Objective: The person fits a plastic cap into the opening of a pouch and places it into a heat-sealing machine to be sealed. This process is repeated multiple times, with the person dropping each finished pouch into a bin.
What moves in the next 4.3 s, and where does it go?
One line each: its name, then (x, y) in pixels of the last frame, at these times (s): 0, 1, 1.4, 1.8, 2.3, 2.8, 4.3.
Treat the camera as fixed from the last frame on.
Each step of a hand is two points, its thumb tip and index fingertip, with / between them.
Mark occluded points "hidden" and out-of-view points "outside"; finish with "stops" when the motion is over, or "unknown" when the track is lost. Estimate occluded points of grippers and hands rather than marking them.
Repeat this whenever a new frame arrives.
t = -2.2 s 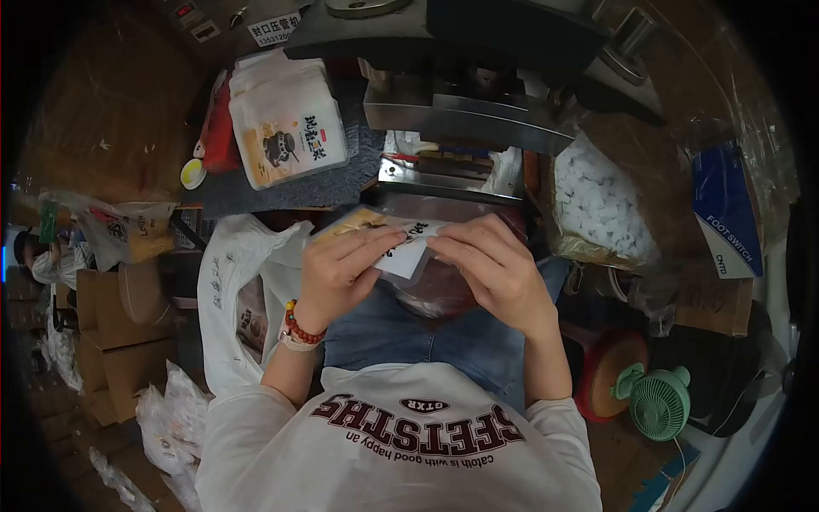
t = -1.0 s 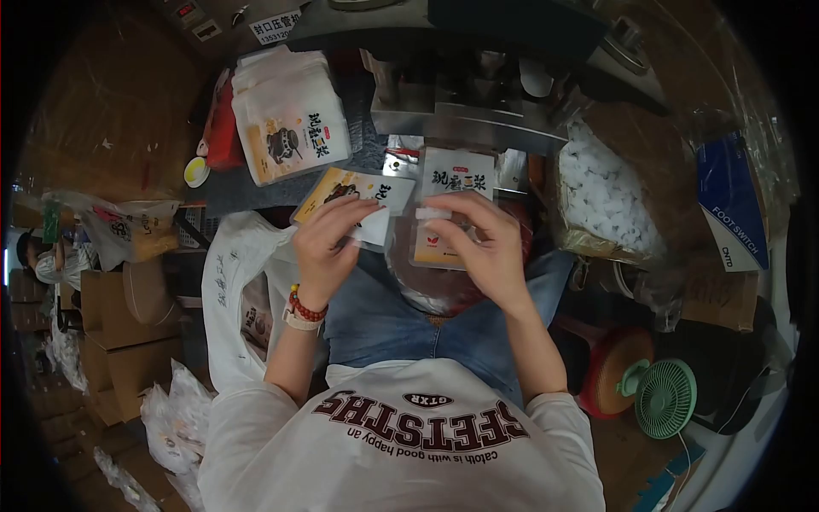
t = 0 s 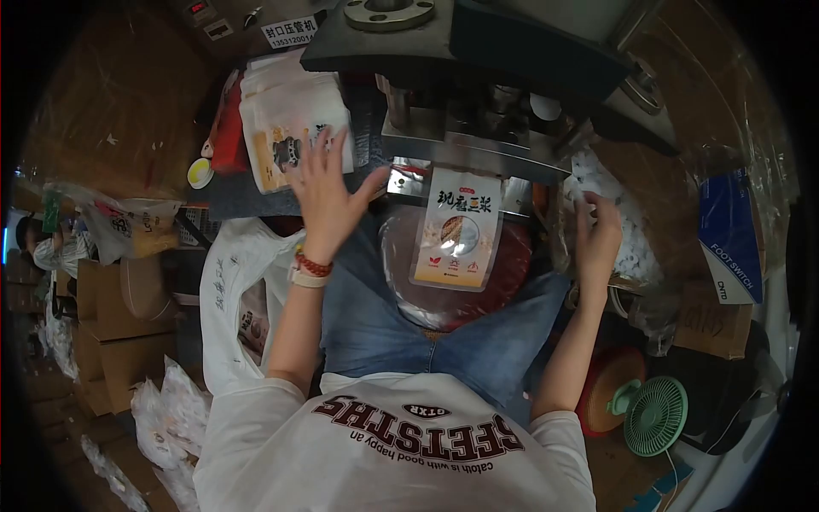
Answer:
printed soy milk pouch: (297, 133) (448, 263) (459, 232) (459, 228) hidden hidden hidden
printed soy milk pouch: hidden (300, 135) (300, 135) (327, 198) (405, 261) (459, 231) hidden
printed soy milk pouch: hidden hidden hidden (299, 136) (299, 136) (299, 136) (461, 233)
white plastic spout cap: (590, 205) (468, 202) hidden hidden hidden hidden hidden
white plastic spout cap: hidden hidden hidden (576, 202) (449, 252) hidden hidden
left hand: (381, 177)/(349, 132) (445, 238)/(446, 238) (450, 190)/(455, 194) (340, 231)/(348, 198) (402, 263)/(420, 247) (456, 189)/(461, 196) (445, 191)/(447, 196)
right hand: (584, 204)/(589, 196) (527, 224)/(536, 197) (570, 211)/(570, 198) (568, 211)/(581, 193) (446, 278)/(440, 239) (572, 207)/(574, 195) (567, 211)/(575, 202)

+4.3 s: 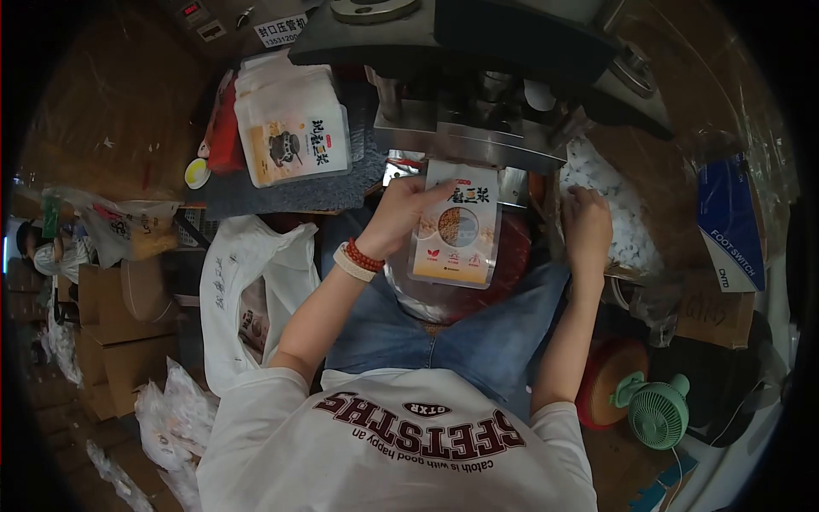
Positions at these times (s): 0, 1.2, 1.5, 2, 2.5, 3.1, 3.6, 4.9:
printed soy milk pouch: (293, 131) (453, 231) (456, 221) (446, 250) stops
printed soy milk pouch: hidden (293, 130) (293, 130) (318, 191) (315, 189) (370, 240) (383, 237) (406, 275)
white plastic spout cap: (571, 196) (460, 162) hidden hidden hidden hidden hidden hidden
white plastic spout cap: hidden hidden hidden hidden hidden (590, 208) hidden (442, 273)
left hand: (440, 184)/(442, 188) (450, 191)/(457, 194) (442, 178)/(442, 180) (325, 223)/(339, 193) (331, 214)/(339, 189) (363, 263)/(378, 234) (373, 265)/(389, 234) (388, 286)/(414, 265)
right hand: (564, 201)/(572, 192) (574, 196)/(584, 183) (571, 212)/(572, 207) (575, 220)/(574, 209) (572, 228)/(571, 212) (586, 216)/(590, 201) (446, 252)/(425, 247) (446, 289)/(443, 264)

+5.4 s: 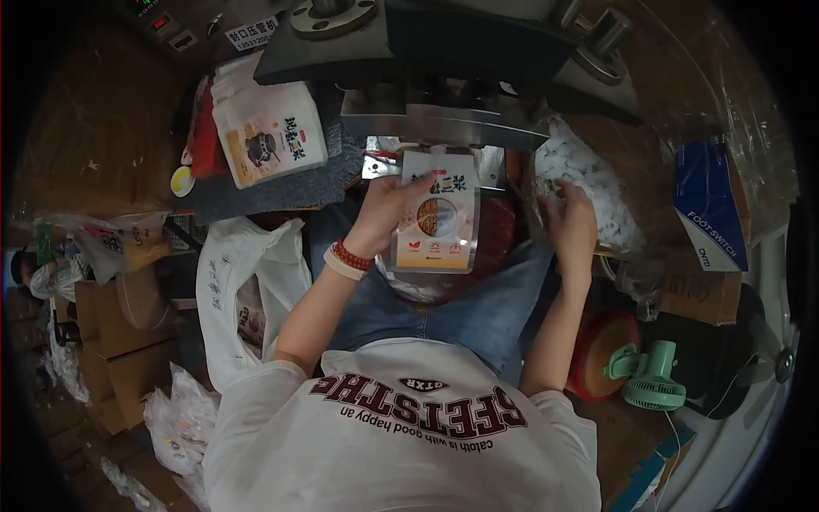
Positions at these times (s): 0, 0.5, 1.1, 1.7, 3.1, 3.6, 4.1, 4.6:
printed soy milk pouch: (270, 133) (305, 169) (393, 251) (421, 241) (425, 232) stops
printed soy milk pouch: hidden (269, 135) (269, 135) (269, 135) (269, 135) (269, 135) (312, 202) (330, 221)
white plastic spout cap: hidden (536, 213) (432, 238) (454, 228) (295, 259) hidden hidden hidden
left hand: (430, 175)/(438, 185) (326, 213)/(318, 171) (403, 259)/(413, 240) (424, 244)/(432, 225) (286, 119)/(246, 113) (329, 131)/(296, 98) (341, 219)/(341, 190) (327, 243)/(338, 213)
right hand: (552, 191)/(557, 180) (531, 217)/(539, 203) (424, 255)/(436, 243) (458, 229)/(463, 210) outside (551, 167)/(556, 149) (544, 176)/(539, 153) (554, 188)/(566, 166)

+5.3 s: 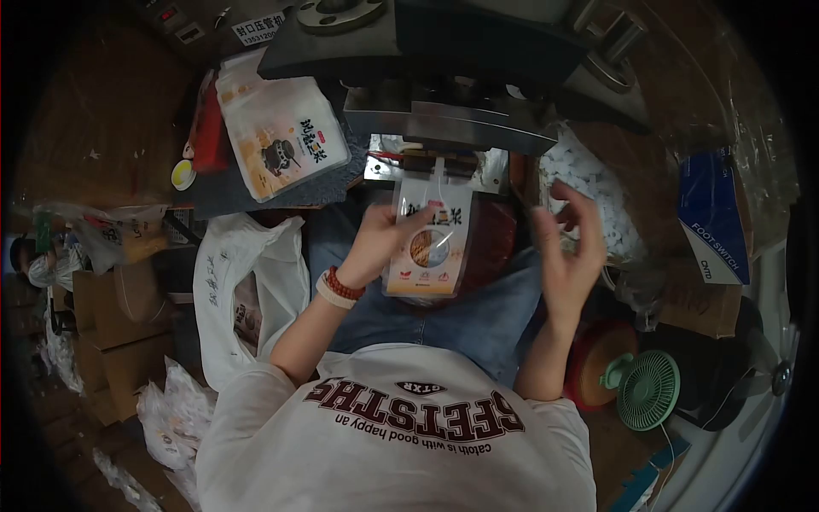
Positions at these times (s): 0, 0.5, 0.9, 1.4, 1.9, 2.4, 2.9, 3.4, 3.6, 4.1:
printed soy milk pouch: (429, 238) (428, 214) (428, 214) hidden hidden hidden hidden hidden hidden hidden
printed soy milk pouch: (289, 143) (289, 143) (337, 221) (430, 247) (432, 211) (432, 211) hidden hidden hidden hidden
printed soy milk pouch: hidden hidden (285, 142) (285, 142) (285, 142) (341, 224) (433, 232) (432, 212) (432, 212) hidden
printed soy milk pouch: hidden hidden hidden hidden hidden (285, 141) (285, 141) (285, 141) (309, 192) (387, 260)
white plastic spout cap: hidden (568, 184) (438, 232) (442, 177) hidden hidden hidden hidden hidden hidden
white plastic spout cap: hidden hidden hidden hidden hidden (399, 230) (444, 160) hidden hidden hidden
white plastic spout cap: hidden hidden hidden hidden hidden hidden hidden (562, 180) (520, 201) (430, 241)
left hand: (430, 214)/(435, 221) (368, 168)/(316, 127) (333, 243)/(354, 215) (433, 216)/(439, 218) (392, 169)/(363, 140) (339, 244)/(364, 216) (431, 195)/(439, 200) (348, 171)/(318, 130) (322, 222)/(326, 191) (384, 260)/(400, 244)
right hand: (531, 213)/(553, 185) (558, 196)/(562, 188) (440, 247)/(441, 221) (511, 209)/(531, 176) (548, 195)/(548, 179) (419, 246)/(417, 224) (556, 200)/(564, 183) (566, 189)/(567, 173) (526, 214)/(534, 190) (436, 258)/(441, 207)

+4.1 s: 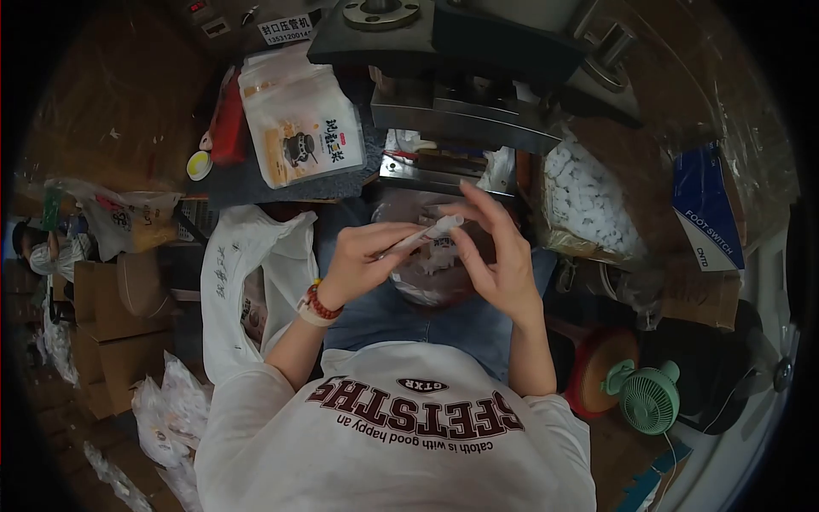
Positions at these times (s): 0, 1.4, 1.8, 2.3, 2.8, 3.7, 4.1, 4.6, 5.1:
printed soy milk pouch: (306, 133) (396, 248) (449, 208) (443, 204) (443, 204) hidden hidden hidden hidden
printed soy milk pouch: hidden (305, 130) (305, 130) (328, 164) (391, 251) (437, 230) stops
printed soy milk pouch: hidden hidden hidden (298, 127) (298, 127) (316, 149) (330, 177) (308, 146) (313, 149)
white plastic spout cap: hidden (449, 240) (456, 152) hidden hidden hidden hidden hidden hidden
white plastic spout cap: hidden hidden hidden (540, 195) (433, 246) hidden hidden hidden hidden
left hand: (400, 248)/(417, 232) (397, 247)/(419, 229) (448, 176)/(454, 180) (359, 205)/(346, 160) (386, 253)/(409, 227) (350, 181)/(336, 151) (350, 194)/(357, 176) (310, 159)/(316, 137) (336, 172)/(339, 149)
right hand: (452, 242)/(459, 191) (452, 249)/(450, 204) (562, 186)/(567, 176) (533, 197)/(540, 184) (439, 259)/(433, 228) (558, 195)/(561, 186) (437, 231)/(435, 224) (382, 217)/(388, 208) (368, 228)/(365, 216)

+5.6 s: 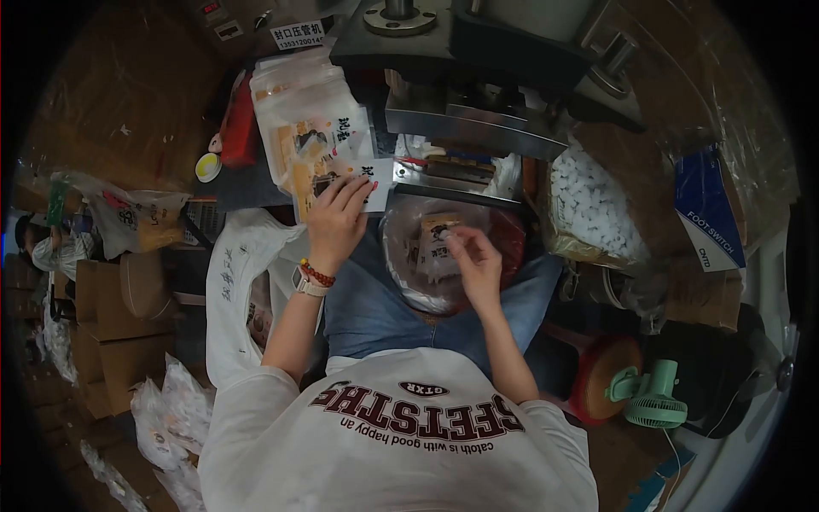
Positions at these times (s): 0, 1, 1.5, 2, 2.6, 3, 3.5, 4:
printed soy milk pouch: (342, 187) (433, 262) (455, 211) (457, 211) hidden hidden hidden hidden
printed soy milk pouch: (319, 142) (319, 142) (319, 142) (339, 182) (432, 236) (462, 209) (457, 211) hidden
printed soy milk pouch: hidden (335, 118) (335, 118) (335, 118) (335, 118) (335, 118) (345, 178) (448, 222)
white plastic spout cap: (447, 236) (476, 263) hidden hidden hidden hidden hidden hidden
white plastic spout cap: hidden hidden hidden (564, 175) (452, 235) hidden hidden hidden
white plastic spout cap: hidden hidden hidden hidden hidden hidden (567, 190) (460, 232)
left hand: (357, 208)/(370, 183) (421, 266)/(444, 248) (455, 175)/(460, 184) (343, 213)/(354, 184) (424, 254)/(434, 239) (456, 180)/(460, 189) (350, 218)/(353, 183) (421, 251)/(434, 236)
right hand: (445, 242)/(446, 234) (473, 272)/(477, 242) (558, 198)/(564, 189) (561, 191)/(569, 183) (462, 250)/(457, 216) (557, 196)/(562, 178) (562, 196)/(570, 182) (460, 245)/(457, 212)

